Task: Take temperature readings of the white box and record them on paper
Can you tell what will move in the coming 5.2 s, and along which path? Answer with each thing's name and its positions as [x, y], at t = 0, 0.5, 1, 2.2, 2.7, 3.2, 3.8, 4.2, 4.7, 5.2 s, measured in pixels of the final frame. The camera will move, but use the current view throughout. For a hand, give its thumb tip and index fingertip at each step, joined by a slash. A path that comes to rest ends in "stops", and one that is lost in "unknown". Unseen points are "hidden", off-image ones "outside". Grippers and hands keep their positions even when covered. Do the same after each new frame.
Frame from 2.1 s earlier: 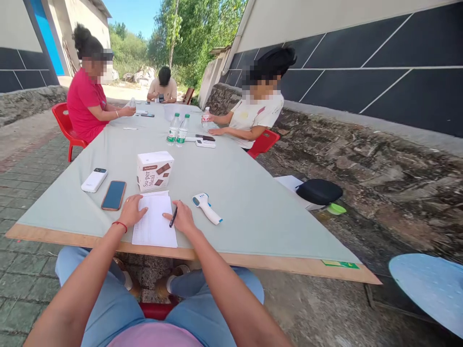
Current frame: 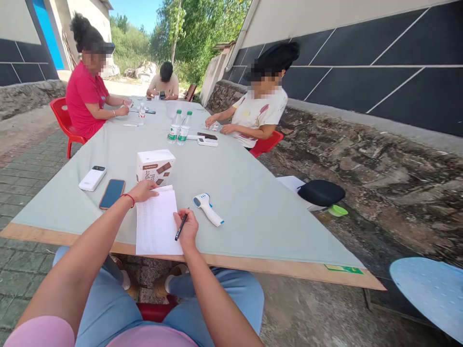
white and blue infrared thermometer: [208, 208] [208, 208] [208, 208] [208, 208] [203, 202] [173, 173] [164, 176] [162, 176] [163, 167] [189, 170]
black pen: [181, 227] [198, 226] [179, 235] [164, 212] stops
left hand: [157, 195]/[156, 194] [160, 196]/[158, 196] [161, 214]/[160, 195] [158, 244]/[151, 213] [150, 188]/[134, 174] [148, 181]/[144, 178] [150, 184]/[148, 179] [149, 183]/[148, 179] [148, 182]/[139, 175] [148, 183]/[138, 173]
right hand: [175, 211]/[179, 213] [177, 214]/[185, 212] [175, 224]/[179, 222] [175, 214]/[174, 211] [197, 207]/[200, 206] [167, 184]/[167, 191] [160, 185]/[160, 192] [158, 183]/[159, 191] [158, 180]/[159, 187] [175, 188]/[178, 189]

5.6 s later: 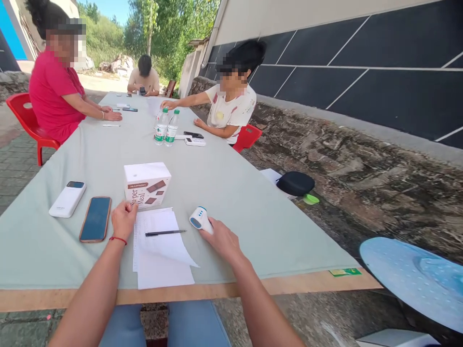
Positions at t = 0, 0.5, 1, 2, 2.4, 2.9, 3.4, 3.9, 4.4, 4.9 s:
white and blue infrared thermometer: [202, 222] [210, 229] stops
black pen: [165, 232] [165, 232] [184, 216] stops
left hand: [137, 205]/[129, 216] [161, 246]/[159, 213] [160, 251]/[157, 219] [165, 251]/[160, 219] stops
right hand: [204, 229]/[204, 225] [180, 233]/[178, 236] [169, 212]/[168, 213] [166, 218]/[166, 219] stops

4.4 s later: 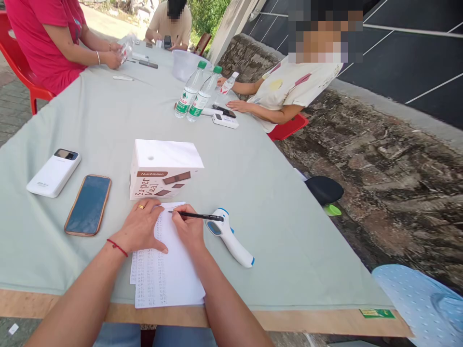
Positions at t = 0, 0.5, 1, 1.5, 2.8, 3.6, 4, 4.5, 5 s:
white Super Meal box: [165, 169] [165, 169] [165, 169] [165, 169] [165, 169] [153, 166] [151, 168] [157, 172] [159, 173]
white and blue infrared thermometer: [230, 237] [230, 237] [230, 237] [230, 237] [230, 237] [217, 219] [232, 203] [215, 190] [206, 194]
black pen: [197, 215] [199, 215] [197, 215] [198, 215] [206, 227] [150, 233] stops
left hand: [167, 253]/[165, 214] [167, 253]/[165, 213] [167, 252]/[165, 213] [168, 252]/[165, 214] [168, 227]/[166, 211] [143, 186]/[126, 169] [134, 180]/[128, 172] [142, 178]/[138, 170] [145, 178]/[141, 173]
right hand: [175, 213]/[174, 214] [176, 213]/[176, 215] [176, 214]/[176, 215] [176, 213]/[176, 215] [186, 209]/[183, 208] [210, 226]/[216, 218] [229, 202]/[218, 189] [229, 193]/[177, 182] [186, 195]/[176, 194]

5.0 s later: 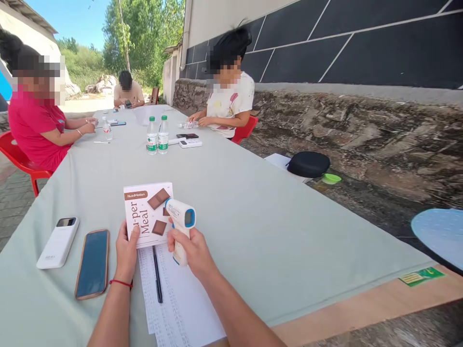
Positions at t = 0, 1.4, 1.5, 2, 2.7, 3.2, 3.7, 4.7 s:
white Super Meal box: [148, 215] [148, 214] [148, 214] [133, 207] [149, 205] stops
white and blue infrared thermometer: [181, 225] [186, 246] [185, 238] [218, 233] [223, 254] stops
black pen: [157, 275] [157, 275] [157, 275] [157, 275] [210, 243] [193, 246] stops
left hand: [137, 224]/[135, 219] [142, 229]/[133, 218] [144, 230]/[134, 218] [128, 226]/[120, 218] [141, 234]/[131, 228] [164, 257]/[166, 246] stops
right hand: [171, 228]/[166, 229] [166, 268]/[159, 266] [174, 256]/[168, 250] [216, 242]/[214, 227] [190, 237]/[192, 239] [177, 248]/[179, 249] stops

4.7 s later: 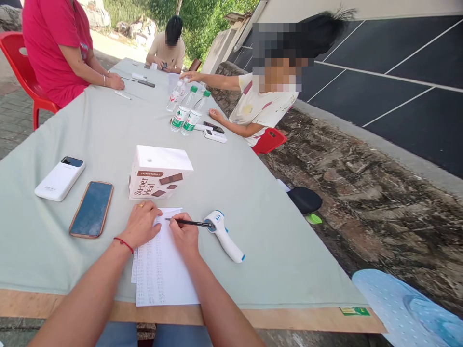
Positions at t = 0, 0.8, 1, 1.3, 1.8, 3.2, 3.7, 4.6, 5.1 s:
white Super Meal box: [160, 173] [160, 173] [160, 173] [160, 173] [160, 173] [150, 175] [160, 183] [161, 183] [154, 181]
white and blue infrared thermometer: [224, 236] [224, 236] [224, 236] [224, 236] [224, 236] [202, 206] [175, 229] [167, 229] [195, 235]
black pen: [190, 222] [192, 223] [190, 223] [190, 223] [192, 223] [162, 242] stops
left hand: [157, 223]/[161, 217] [157, 223]/[161, 217] [157, 223]/[161, 218] [157, 223]/[161, 218] [157, 223]/[160, 218] [140, 188]/[126, 176] [143, 195]/[139, 188] [142, 196]/[138, 189] [145, 195]/[130, 185]
right hand: [171, 221]/[172, 222] [174, 220]/[174, 222] [173, 221]/[174, 222] [173, 221]/[174, 223] [174, 221]/[175, 223] [194, 218]/[191, 217] [166, 231]/[165, 245] [156, 230]/[159, 241] [179, 236]/[178, 246]

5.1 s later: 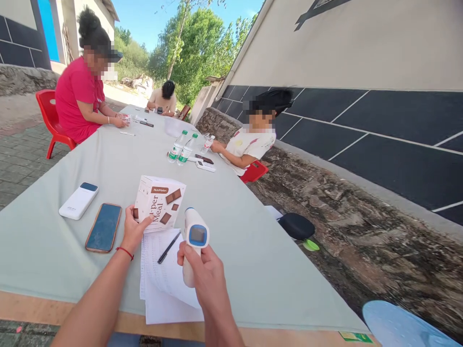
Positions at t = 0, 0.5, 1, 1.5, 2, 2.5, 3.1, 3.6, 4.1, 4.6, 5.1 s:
white Super Meal box: [159, 203] [163, 201] [167, 198] stops
white and blue infrared thermometer: [194, 238] [216, 236] [212, 244] [223, 255] stops
black pen: [169, 248] [169, 248] [169, 248] [182, 240] [198, 241] [193, 240] stops
right hand: [183, 243]/[181, 254] [193, 246]/[185, 240] [206, 251]/[208, 239] [192, 247]/[189, 248] [175, 242]/[175, 241] [174, 243]/[173, 244] stops

